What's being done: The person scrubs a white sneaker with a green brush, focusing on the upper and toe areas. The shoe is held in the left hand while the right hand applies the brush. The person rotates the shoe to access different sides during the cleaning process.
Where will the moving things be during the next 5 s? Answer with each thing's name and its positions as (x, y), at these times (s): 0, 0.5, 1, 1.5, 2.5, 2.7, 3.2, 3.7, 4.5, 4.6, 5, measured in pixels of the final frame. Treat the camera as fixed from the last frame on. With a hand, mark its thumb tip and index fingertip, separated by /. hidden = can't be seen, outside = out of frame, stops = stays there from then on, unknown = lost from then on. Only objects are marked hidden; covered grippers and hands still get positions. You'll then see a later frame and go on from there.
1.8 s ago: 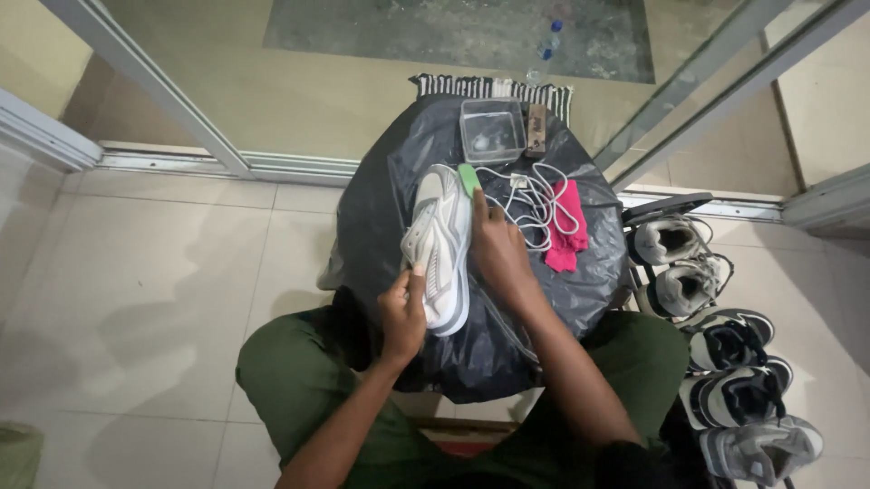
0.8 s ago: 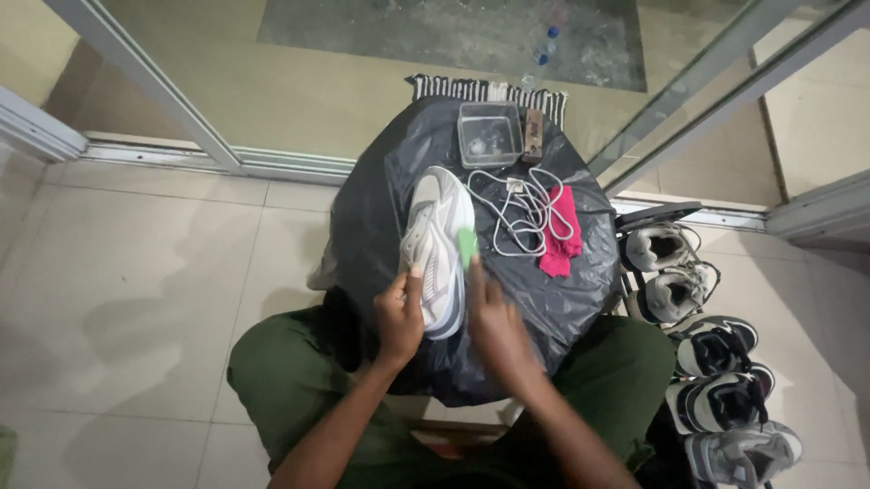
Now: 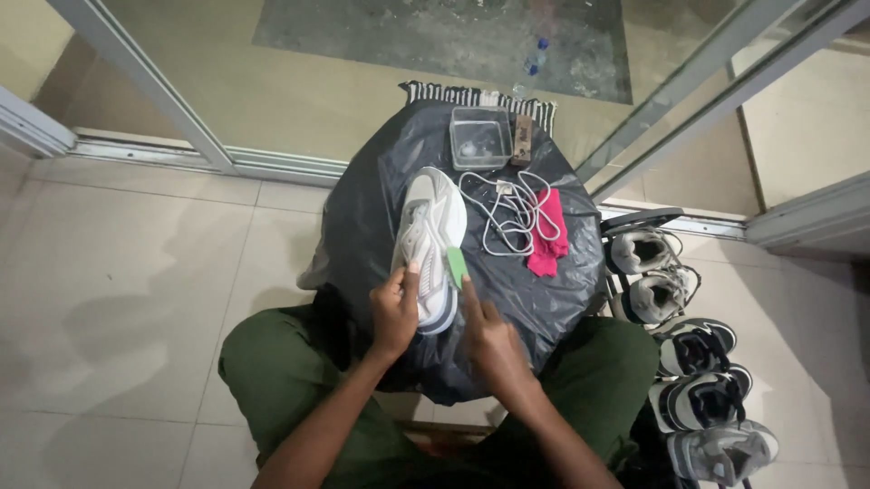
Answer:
white sneaker: (430, 249) (433, 259) (443, 261) (434, 255) (407, 255) (403, 258) (407, 261) stops
green scrubbing brush: (459, 274) (537, 233) (495, 139) (494, 138) (472, 286) (478, 267) (468, 287) (490, 263) (480, 254) (475, 250) (471, 291)
left hand: (410, 270)/(412, 295) (445, 291)/(438, 300) (435, 241)/(426, 222) (409, 243)/(423, 226) (443, 282)/(434, 268) (441, 272)/(431, 273) (434, 277)/(441, 271) (448, 272)/(449, 264) (454, 268)/(443, 262) (451, 262)/(440, 256) (451, 250)/(441, 245)
right hand: (477, 329)/(467, 279) (537, 271)/(536, 244) (505, 153)/(505, 154) (508, 152)/(505, 151) (479, 324)/(476, 296) (478, 305)/(480, 275) (467, 330)/(467, 296) (490, 310)/(493, 269) (484, 301)/(482, 260) (479, 294)/(477, 254) (476, 325)/(478, 298)

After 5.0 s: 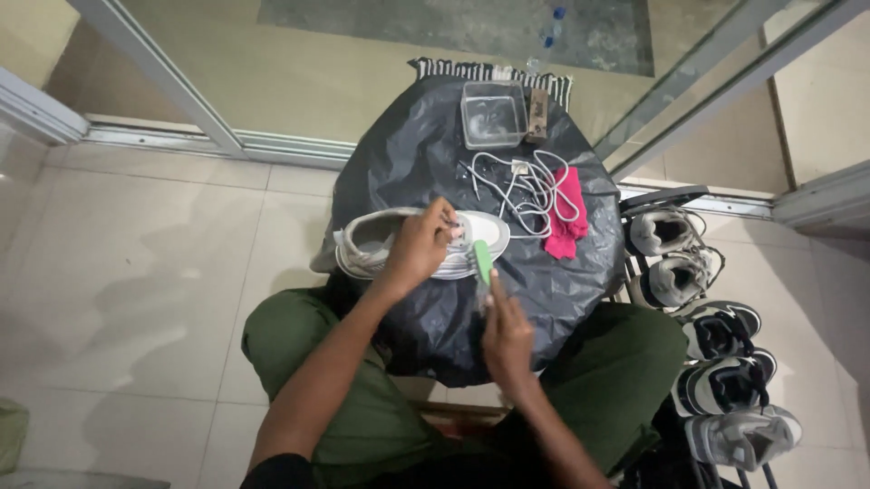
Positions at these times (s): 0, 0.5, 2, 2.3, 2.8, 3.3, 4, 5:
white sneaker: (421, 243) (421, 239) (416, 233) (417, 232) (417, 233) (416, 231) (406, 233) (410, 238)
green scrubbing brush: (484, 269) (512, 246) (474, 263) (453, 267) (426, 273) (430, 269) (541, 215) (486, 219)
left hand: (462, 227)/(452, 221) (420, 265)/(423, 220) (428, 235)/(442, 221) (425, 236)/(441, 222) (426, 237)/(442, 223) (427, 233)/(440, 221) (415, 243)/(435, 227) (430, 238)/(435, 236)
right hand: (489, 303)/(491, 275) (527, 260)/(529, 244) (491, 258)/(497, 260) (478, 251)/(478, 263) (445, 260)/(449, 269) (454, 259)/(454, 268) (550, 235)/(558, 227) (496, 255)/(488, 234)

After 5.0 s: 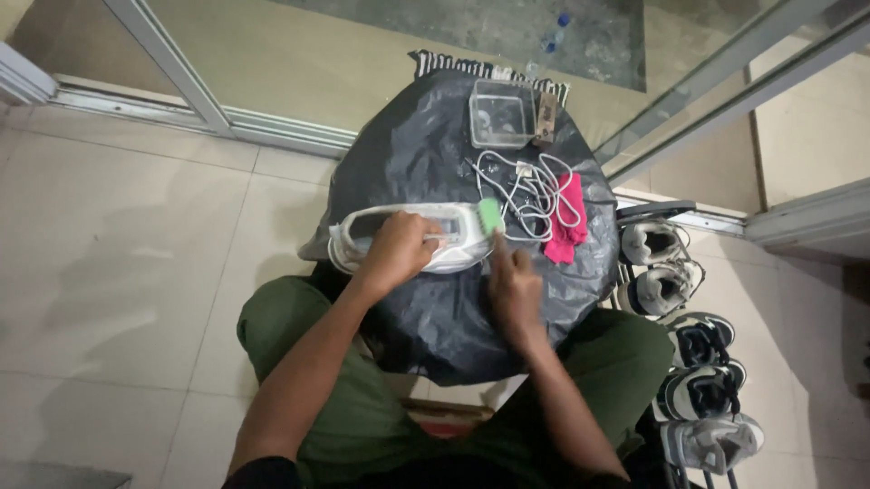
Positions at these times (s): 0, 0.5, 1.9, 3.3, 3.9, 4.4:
white sneaker: (415, 238) (416, 239) (419, 237) (426, 238) (427, 237) (433, 237)
green scrubbing brush: (492, 223) (468, 237) (493, 227) (477, 252) (503, 246) (538, 241)
right hand: (499, 260)/(493, 238) (477, 273)/(468, 249) (496, 267)/(493, 247) (477, 291)/(473, 267) (501, 286)/(503, 255) (532, 276)/(538, 249)

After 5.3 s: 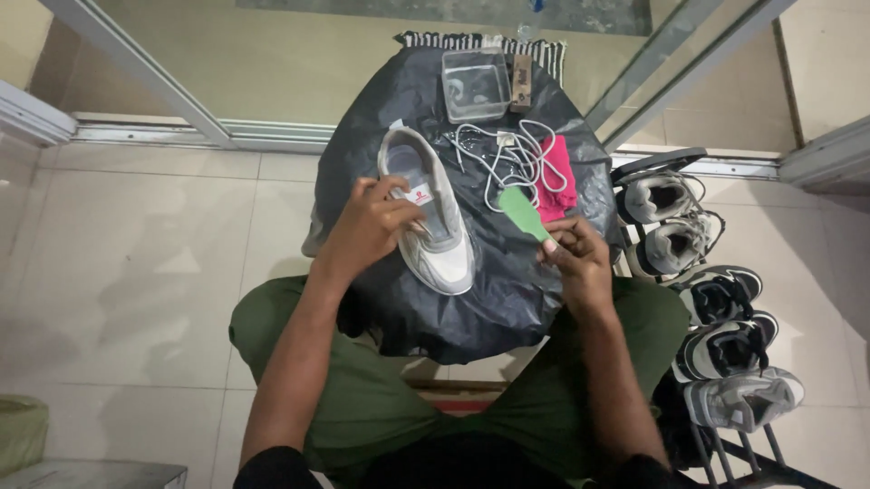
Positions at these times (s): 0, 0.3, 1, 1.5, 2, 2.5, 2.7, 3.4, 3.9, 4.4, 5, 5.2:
green scrubbing brush: (529, 219) (494, 256) (494, 258) (494, 271) (470, 296) (491, 282) (485, 288) (502, 269) (478, 285) (467, 289) (499, 257) (462, 283)
left hand: (409, 218)/(419, 219) (445, 233)/(444, 221) (432, 297)/(465, 254) (435, 297)/(465, 257) (434, 297)/(465, 257) (436, 299)/(465, 255) (437, 299)/(466, 257) (437, 295)/(468, 253) (437, 291)/(471, 251) (440, 287)/(461, 239) (434, 228)/(448, 202) (431, 223)/(442, 192)
right hand: (546, 244)/(545, 224) (511, 257)/(508, 248) (509, 245)/(507, 239) (508, 252)/(512, 249) (492, 277)/(493, 277) (517, 268)/(519, 263) (507, 273)/(513, 272) (523, 253)/(526, 255) (495, 266)/(500, 263) (481, 276)/(490, 275) (522, 248)/(518, 243) (481, 273)/(479, 269)

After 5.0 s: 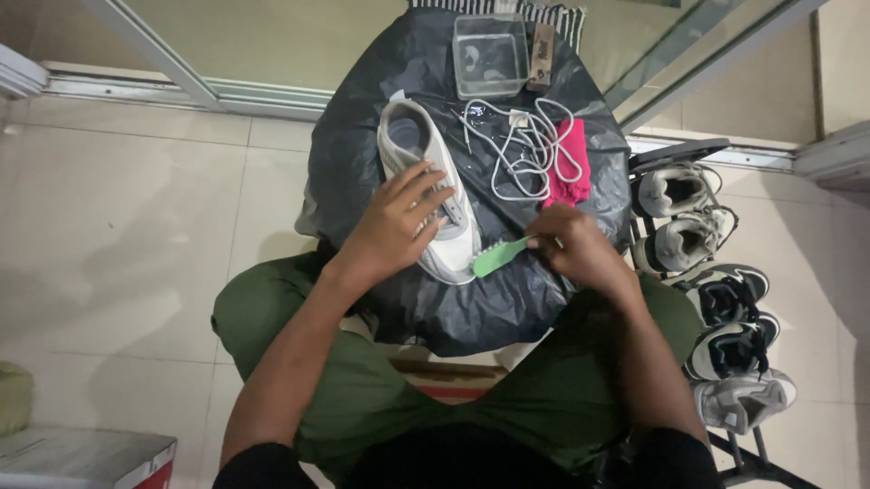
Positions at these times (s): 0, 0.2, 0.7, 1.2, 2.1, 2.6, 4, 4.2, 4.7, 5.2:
green scrubbing brush: (506, 253) (465, 279) (467, 281) (495, 265) (507, 255) (481, 268) (481, 269) (491, 260) (463, 277) (465, 272)
left hand: (438, 220)/(456, 192) (436, 214)/(450, 182) (436, 206)/(438, 177) stops
right hand: (531, 244)/(528, 239) (487, 269)/(485, 265) (488, 271)/(486, 263) (518, 251)/(518, 248) (530, 242)/(529, 240) (517, 258)/(508, 253) (495, 270)/(497, 253) (508, 262)/(510, 246) (478, 284)/(482, 266) (483, 277)/(484, 262)

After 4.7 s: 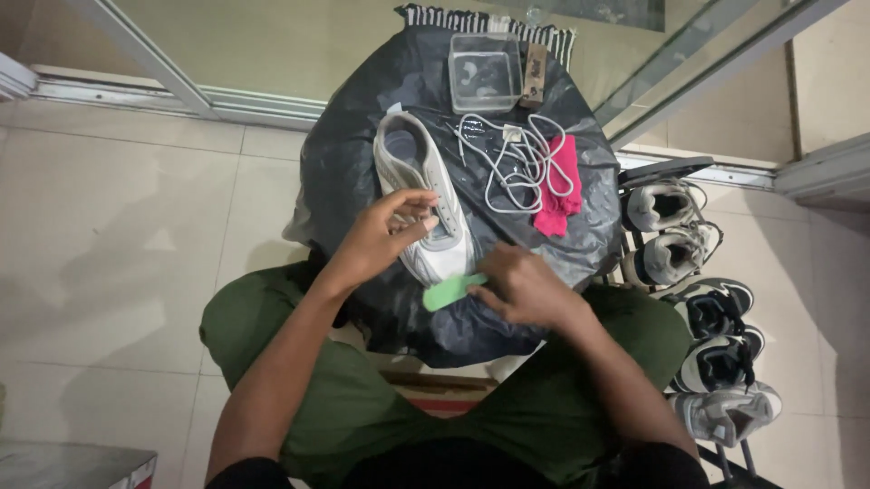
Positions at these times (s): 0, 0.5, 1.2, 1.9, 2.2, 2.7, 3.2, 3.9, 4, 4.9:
green scrubbing brush: (457, 288) (459, 283) (448, 289) (473, 257) (480, 246) (472, 260) (452, 272) (477, 251) (448, 269) (456, 265)
right hand: (471, 295)/(476, 277) (476, 288)/(478, 273) (465, 294)/(468, 281) (488, 268)/(502, 261) (500, 259)/(514, 255) (490, 268)/(498, 253) (469, 278)/(473, 267) (507, 253)/(503, 249) (477, 273)/(477, 273) (488, 273)/(482, 261)

